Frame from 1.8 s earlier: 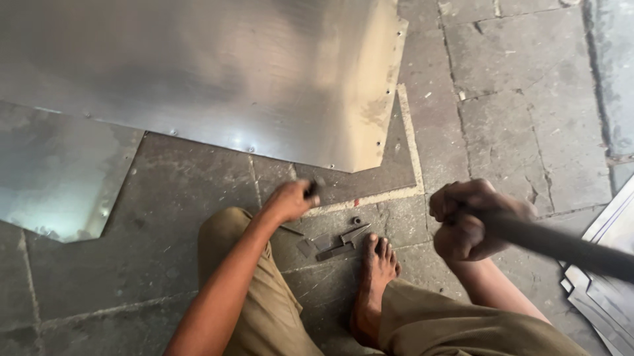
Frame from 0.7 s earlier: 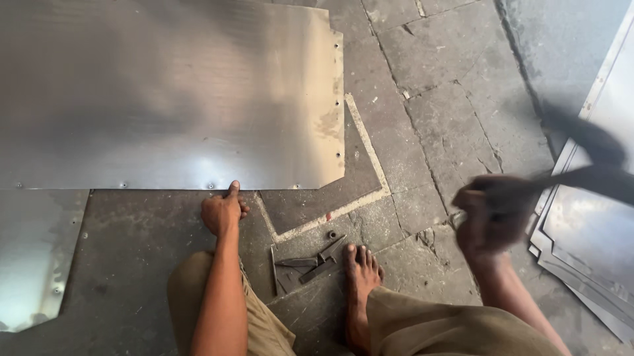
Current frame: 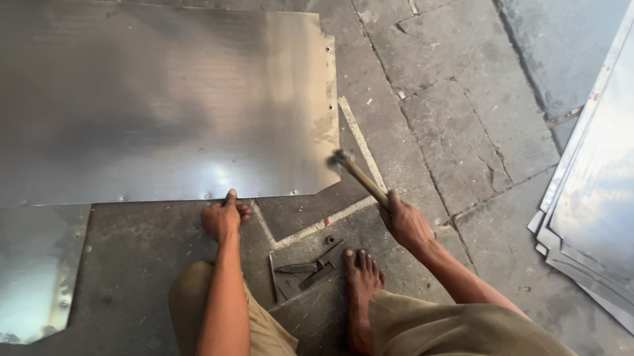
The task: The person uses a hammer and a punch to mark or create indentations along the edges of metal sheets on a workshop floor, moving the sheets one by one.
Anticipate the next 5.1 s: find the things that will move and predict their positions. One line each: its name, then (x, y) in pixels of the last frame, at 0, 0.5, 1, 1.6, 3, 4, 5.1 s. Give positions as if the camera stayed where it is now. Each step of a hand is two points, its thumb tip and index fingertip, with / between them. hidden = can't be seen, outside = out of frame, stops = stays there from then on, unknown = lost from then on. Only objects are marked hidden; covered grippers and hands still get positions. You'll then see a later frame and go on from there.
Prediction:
ball-peen hammer: (365, 181) (468, 313) (468, 313) (468, 313) (468, 313) (441, 243) (371, 226)
notched metal sheet with punched holes: (173, 104) (155, 102) (235, 171) (399, 170) (370, 40) (265, 112) (267, 112)
left hand: (233, 191)/(239, 203) (221, 189)/(233, 198) (305, 238)/(316, 252) (419, 243)/(412, 253) (210, 164)/(251, 159) (255, 184)/(255, 197) (263, 190)/(261, 193)
right hand: (385, 208)/(394, 200) (401, 128)/(389, 134) (440, 107)/(433, 124) (347, 251)/(352, 233) (349, 167)/(343, 173) (408, 235)/(408, 212) (380, 244)/(391, 245)

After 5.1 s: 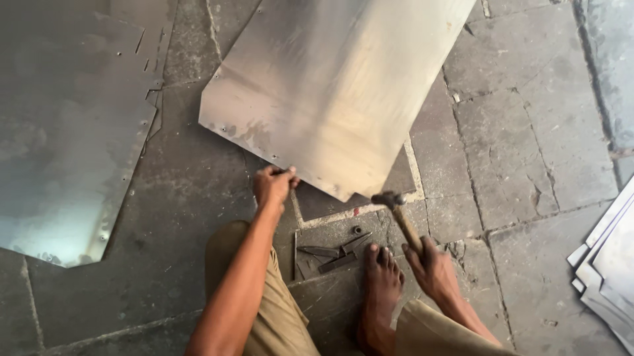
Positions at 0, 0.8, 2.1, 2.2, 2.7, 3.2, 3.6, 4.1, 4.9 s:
ball-peen hammer: (404, 222) (375, 181) (410, 244) (416, 252) stops
notched metal sheet with punched holes: (332, 84) (375, 84) (373, 84) (375, 78) (391, 47) (271, 6) (232, 104) (177, 39) (177, 39)
left hand: (297, 171)/(294, 174) (306, 157)/(306, 176) (287, 165)/(288, 173) (277, 165)/(279, 168) (359, 184)/(359, 189) (153, 116)/(144, 138) (90, 266)/(83, 268) (285, 177)/(277, 153) (374, 277)/(368, 253)
right hand: (404, 246)/(416, 249) (391, 216)/(401, 211) (410, 271)/(417, 270) (422, 268)/(428, 275) (435, 154)/(432, 158) (410, 62)/(382, 78) (350, 111)/(345, 115) (282, 194)/(274, 194) (633, 299)/(606, 295)

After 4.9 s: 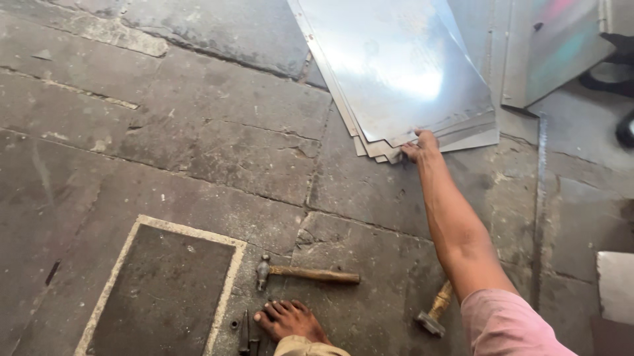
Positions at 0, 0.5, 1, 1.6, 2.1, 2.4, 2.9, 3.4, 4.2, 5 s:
ball-peen hammer: (305, 274) (305, 274) hidden hidden hidden (289, 277) (205, 314) (197, 313) (227, 294) (208, 317)
notched metal sheet with dashed marking: (391, 54) (363, 64) (330, 132) (162, 21) (69, 154) (89, 206) (103, 240) (108, 247) (112, 253) (116, 236)
left hand: (304, 315)/(285, 305) (272, 282)/(259, 278) (271, 235)/(267, 243) (196, 226)/(181, 207) (190, 233)/(177, 236) (180, 314)/(173, 330) (180, 321)/(190, 338) (178, 322)/(187, 340) (179, 321)/(190, 340) outside
right hand: (413, 124)/(409, 134) (358, 150)/(357, 158) (364, 273)/(371, 240) (244, 247)/(241, 224) (266, 251)/(266, 236) (291, 276)/(290, 264) (237, 300)/(208, 288) (226, 302)/(198, 297) (256, 287)/(230, 283) (233, 309)/(205, 308)

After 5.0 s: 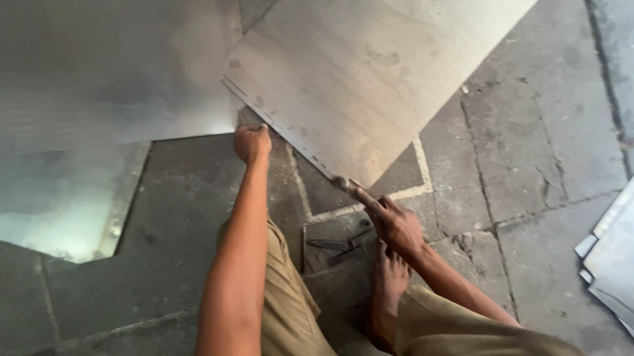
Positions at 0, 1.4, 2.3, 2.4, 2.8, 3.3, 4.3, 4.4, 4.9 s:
ball-peen hammer: (363, 197) (330, 171) (331, 165) (333, 158) (425, 232) (448, 285) (448, 285) (448, 285) (438, 275)
notched metal sheet with dashed marking: (367, 71) (400, 115) (396, 119) (398, 118) (418, 134) (433, 132) (483, 100) (449, 91) (436, 115)
left hand: (269, 120)/(265, 126) (343, 184)/(344, 205) (344, 183)/(343, 207) (344, 184)/(344, 207) (326, 180)/(329, 187) (297, 144)/(302, 152) (351, 166)/(350, 177) (347, 167)/(346, 177) (335, 187)/(326, 194)
right hand: (367, 210)/(360, 187) (347, 192)/(334, 167) (343, 180)/(332, 155) (344, 175)/(333, 151) (421, 249)/(434, 227) (366, 239)/(369, 222) (359, 198)/(364, 184) (366, 215)/(378, 197) (433, 291)/(447, 278)

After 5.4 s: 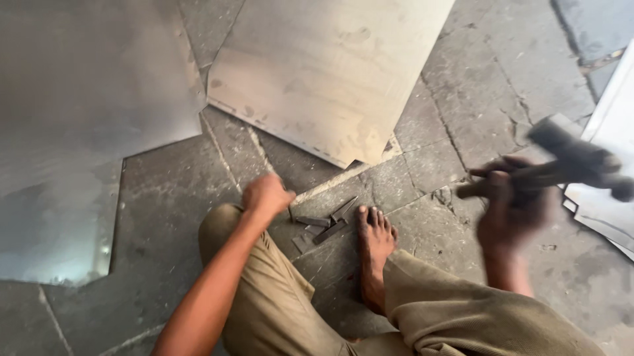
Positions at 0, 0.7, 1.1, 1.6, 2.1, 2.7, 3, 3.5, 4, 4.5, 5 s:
ball-peen hammer: (545, 174) (469, 132) (372, 161) (373, 163) (382, 177) (358, 220) (358, 222) (364, 224) (455, 131) (450, 134) (382, 149)
notched metal sheet with dashed marking: (327, 71) (327, 71) (327, 71) (327, 71) (327, 71) (329, 50) (354, 74) (360, 83) (360, 75) (367, 72) (367, 72)
thin steel punch: (289, 210) (330, 149) (335, 150) (332, 153) (331, 153) (264, 137) (305, 159) (315, 163) (306, 160) (333, 148) (335, 153)
left hand: (286, 197)/(279, 192) (336, 151)/(333, 155) (338, 150)/(335, 144) (335, 151)/(334, 148) (339, 151)/(336, 152) (268, 140)/(272, 142) (308, 158)/(313, 161) (319, 161)/(322, 164) (310, 156)/(314, 158) (336, 151)/(337, 154) (341, 154)/(338, 155)
right hand: (492, 177)/(495, 167) (461, 172)/(472, 179) (400, 178)/(410, 176) (401, 184)/(410, 179) (394, 210)/(402, 203) (366, 248)/(375, 220) (368, 252)/(374, 232) (372, 252)/(378, 237) (432, 179)/(452, 184) (437, 183)/(456, 192) (413, 184)/(420, 179)

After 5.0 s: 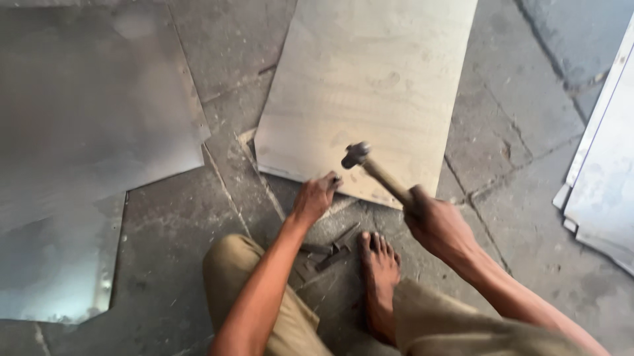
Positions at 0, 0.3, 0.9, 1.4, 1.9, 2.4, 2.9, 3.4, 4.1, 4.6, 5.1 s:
ball-peen hammer: (381, 177) (530, 234) (368, 242) (364, 240) (391, 219) (620, 206) (457, 145) (380, 212) (380, 242) stops
notched metal sheet with dashed marking: (365, 97) (365, 97) (363, 106) (401, 111) (400, 110) (403, 103) (403, 103) (403, 103) (417, 52) (434, 82) (306, 124)
thin steel punch: (335, 181) (337, 182) (283, 184) (314, 193) (311, 194) (329, 176) (336, 183) (334, 182) hidden hidden hidden
left hand: (341, 180)/(338, 180) (339, 183)/(337, 179) (288, 175)/(296, 178) (313, 186)/(318, 190) (312, 190)/(316, 194) (337, 177)/(333, 178) (341, 185)/(337, 181) (342, 180)/(337, 180) (316, 90)/(301, 102) (400, 163)/(380, 163) (365, 213)/(350, 219)
right hand: (413, 209)/(420, 204) (440, 206)/(443, 205) (372, 274)/(379, 255) (372, 271)/(382, 247) (393, 257)/(404, 252) (538, 214)/(546, 207) (454, 201)/(461, 201) (391, 249)/(396, 239) (425, 199)/(418, 205) (513, 205)/(513, 211) (472, 120)/(474, 125)

